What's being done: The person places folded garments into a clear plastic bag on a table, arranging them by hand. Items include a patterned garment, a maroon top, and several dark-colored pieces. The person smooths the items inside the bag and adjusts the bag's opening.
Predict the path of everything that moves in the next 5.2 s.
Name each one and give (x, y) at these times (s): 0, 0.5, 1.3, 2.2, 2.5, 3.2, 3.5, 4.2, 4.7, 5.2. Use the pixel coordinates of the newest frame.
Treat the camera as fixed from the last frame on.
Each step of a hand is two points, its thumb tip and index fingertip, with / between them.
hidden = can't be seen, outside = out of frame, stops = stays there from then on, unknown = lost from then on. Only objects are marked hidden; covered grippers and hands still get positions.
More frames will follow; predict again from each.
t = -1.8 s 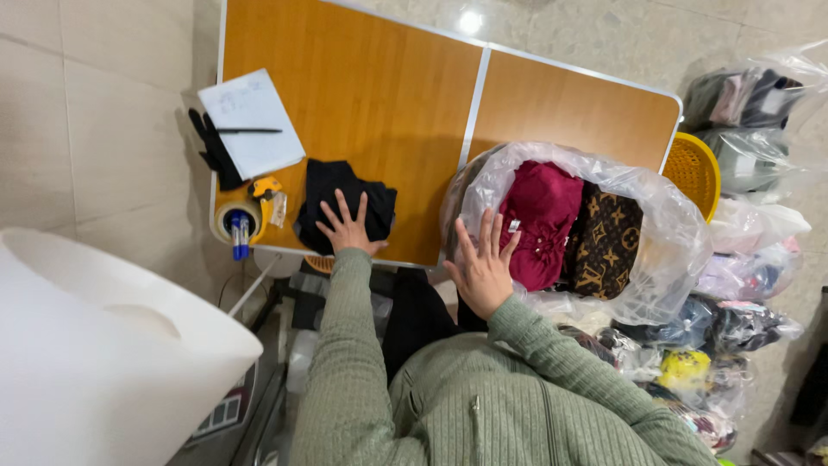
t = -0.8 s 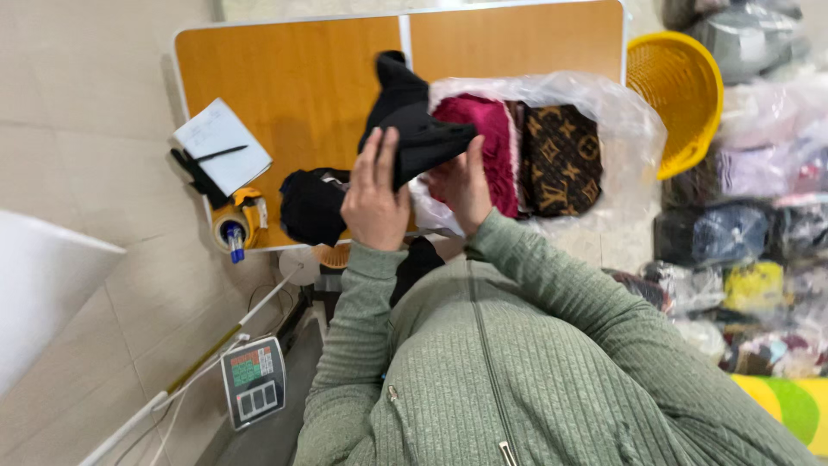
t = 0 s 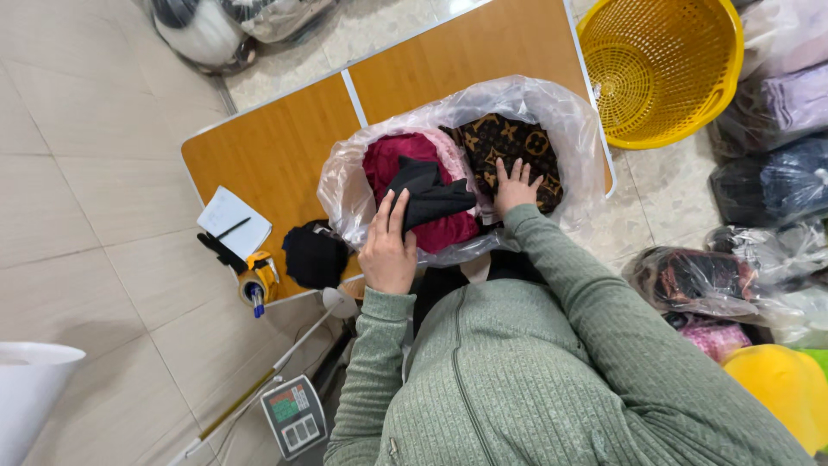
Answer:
black garment: (427, 194) (423, 195) (468, 156) (459, 160) (452, 176) hidden hidden hidden hidden hidden
brown monogram-patterned garment: (510, 155) (502, 155) (510, 143) (497, 141) (475, 152) (452, 171) (459, 185) stops
left hand: (409, 233)/(405, 189) (413, 231)/(411, 191) (447, 182)/(468, 153) (495, 178)/(494, 169) (488, 228)/(488, 207) (454, 195)/(442, 162) (460, 205)/(443, 169) (458, 201)/(442, 168) (465, 227)/(467, 198) (446, 252)/(434, 225)
right hand: (503, 190)/(502, 153) (524, 163)/(515, 147) (528, 143)/(515, 126) (522, 150)/(509, 130) (495, 173)/(479, 146) (460, 235)/(460, 190) (466, 229)/(451, 190) (469, 229)/(458, 186) (485, 231)/(450, 169) (477, 239)/(451, 186)

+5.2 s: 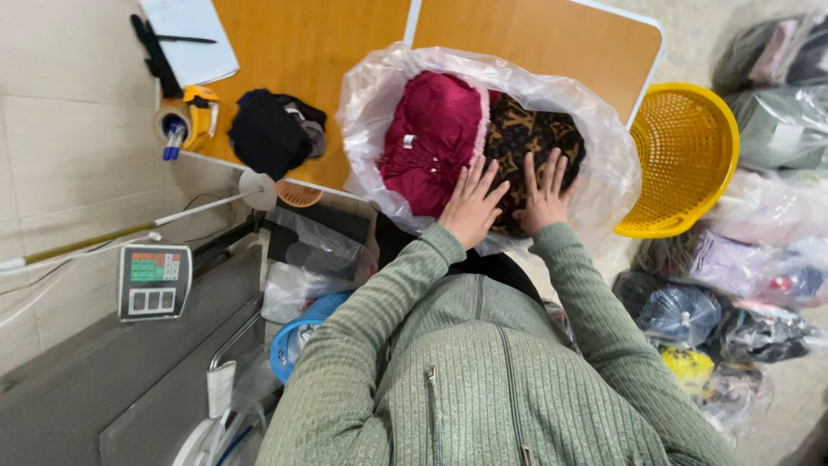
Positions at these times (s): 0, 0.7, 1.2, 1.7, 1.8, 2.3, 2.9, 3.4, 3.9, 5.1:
black garment: (269, 133) (269, 133) (279, 126) (289, 119) (290, 123) (348, 149) (574, 157) (538, 141) (534, 160) (534, 160)
left hand: (498, 213)/(506, 181) (332, 183)/(295, 151) (313, 144)/(290, 126) (301, 130)/(297, 115) (293, 131)/(291, 122) (337, 147)/(332, 129) (581, 137)/(593, 117) (510, 174)/(523, 169) (478, 208)/(492, 188) (300, 151)/(300, 140)
right hand: (514, 215)/(532, 154) (331, 192)/(339, 136) (323, 177)/(317, 131) (330, 179)/(331, 142) (327, 176)/(328, 139) (359, 157)/(366, 138) (614, 156)/(620, 141) (548, 189)/(540, 177) (516, 206)/(526, 172) (304, 160)/(289, 136)

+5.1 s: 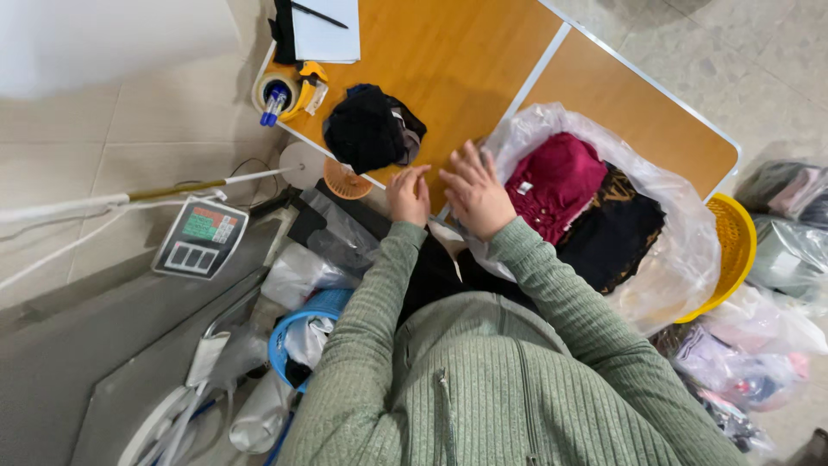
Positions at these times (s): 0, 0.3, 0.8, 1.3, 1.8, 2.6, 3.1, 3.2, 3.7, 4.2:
black garment: (365, 129) (365, 129) (377, 129) (408, 169) (570, 184) (682, 258) (671, 232) (673, 231) (614, 207) (610, 227)
left hand: (424, 176)/(428, 167) (398, 168)/(390, 148) (385, 146)/(384, 142) (404, 169)/(396, 159) (600, 209)/(607, 175) (678, 275)/(679, 257) (677, 222)/(688, 212) (669, 218)/(676, 209) (555, 246)/(565, 238) (561, 245)/(565, 233)
right hand: (450, 194)/(442, 168) (439, 191)/(431, 176) (426, 188)/(424, 166) (409, 179)/(411, 160) (585, 215)/(600, 200) (689, 277)/(691, 272) (701, 252)/(708, 233) (704, 251)/(710, 231) (577, 264)/(589, 240) (566, 254)/(590, 215)

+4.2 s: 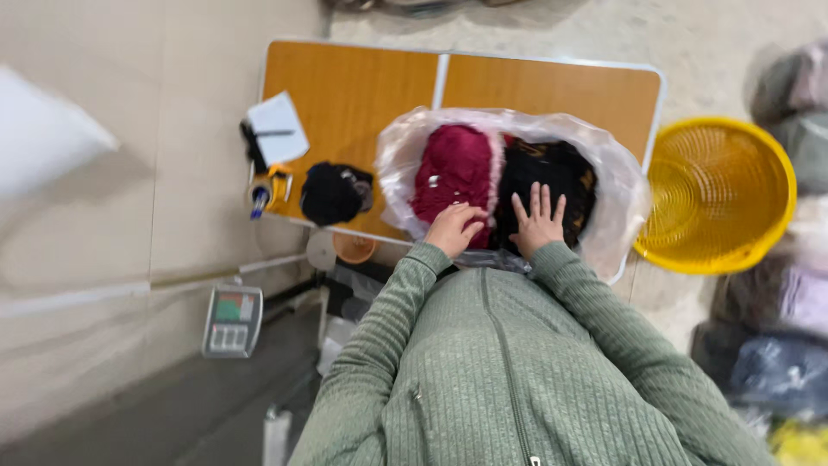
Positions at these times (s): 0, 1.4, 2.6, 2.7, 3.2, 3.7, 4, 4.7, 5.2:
black garment: (330, 194) (330, 194) (346, 193) (338, 192) (347, 193) (516, 192) (554, 187) (538, 193) (538, 193)
left hand: (482, 225)/(483, 214) (360, 213)/(345, 186) (326, 195)/(329, 186) (317, 197)/(318, 189) (316, 188)/(334, 175) (491, 191)/(490, 181) (530, 177)/(544, 162) (504, 248)/(528, 227) (488, 235)/(498, 199)
right hand: (513, 239)/(517, 196) (373, 236)/(365, 205) (350, 228)/(344, 189) (336, 215)/(324, 171) (334, 190)/(339, 167) (533, 199)/(550, 184) (597, 196)/(611, 190) (562, 238)/(563, 210) (499, 224)/(512, 179)

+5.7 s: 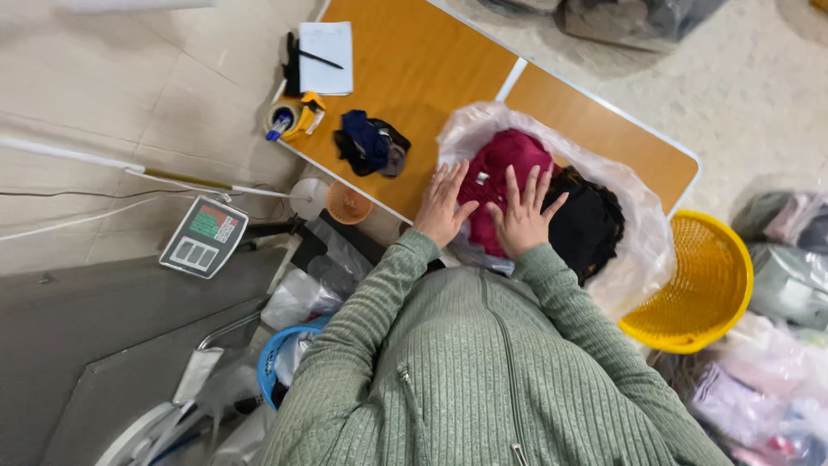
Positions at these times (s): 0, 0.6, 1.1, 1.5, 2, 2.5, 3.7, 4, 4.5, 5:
navy blue garment: (367, 140) (367, 140) (391, 148) (366, 122) (446, 118) (605, 206) (603, 218) stops
gray-brown garment: (395, 158) (395, 158) (395, 158) (395, 158) (395, 158) (395, 158) (395, 158) (395, 158) (395, 158) (422, 169)
left hand: (477, 205)/(464, 163) (399, 170)/(385, 151) (382, 159)/(375, 144) (363, 120)/(360, 116) (432, 104)/(426, 89) (613, 159)/(609, 152) (549, 239)/(562, 226) (515, 203)/(524, 190) (418, 186)/(405, 165) (417, 180)/(404, 163)
right hand: (488, 205)/(512, 169) (421, 173)/(407, 139) (410, 169)/(406, 140) (384, 155)/(386, 114) (471, 123)/(474, 117) (628, 203)/(634, 199) (552, 250)/(586, 216) (535, 211)/(583, 179) (445, 200)/(468, 155) (423, 183)/(425, 142)

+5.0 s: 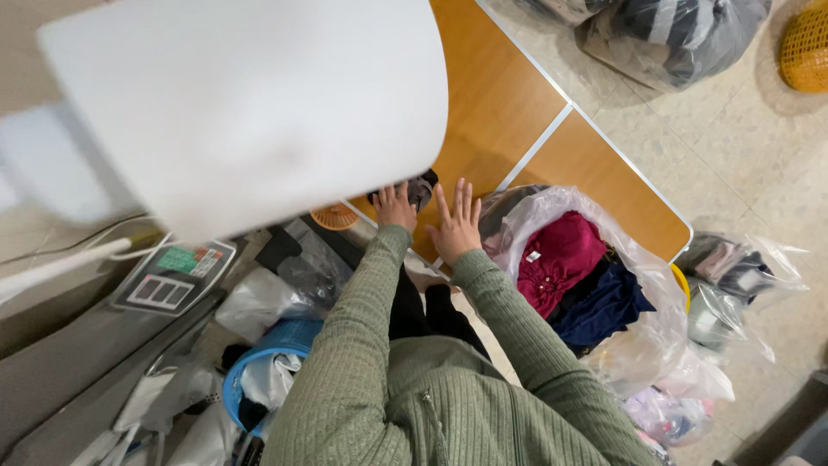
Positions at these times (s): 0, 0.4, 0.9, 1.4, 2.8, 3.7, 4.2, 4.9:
gray-brown garment: (417, 190) (418, 196) (421, 204) (437, 217) (589, 327) (555, 290) (557, 324) (591, 329)
left hand: (413, 209)/(401, 185) (399, 194)/(394, 180) (408, 201)/(411, 195) (423, 229)/(424, 218) (628, 357)/(622, 343) (571, 352)/(578, 335) (596, 315)/(590, 312) (611, 346)/(598, 331)
right hand: (427, 228)/(441, 187) (419, 240)/(426, 217) (427, 230)/(439, 189) (488, 227)/(493, 214) (672, 331)/(680, 332) (602, 305)/(592, 300) (600, 350)/(593, 338) (657, 349)/(634, 340)

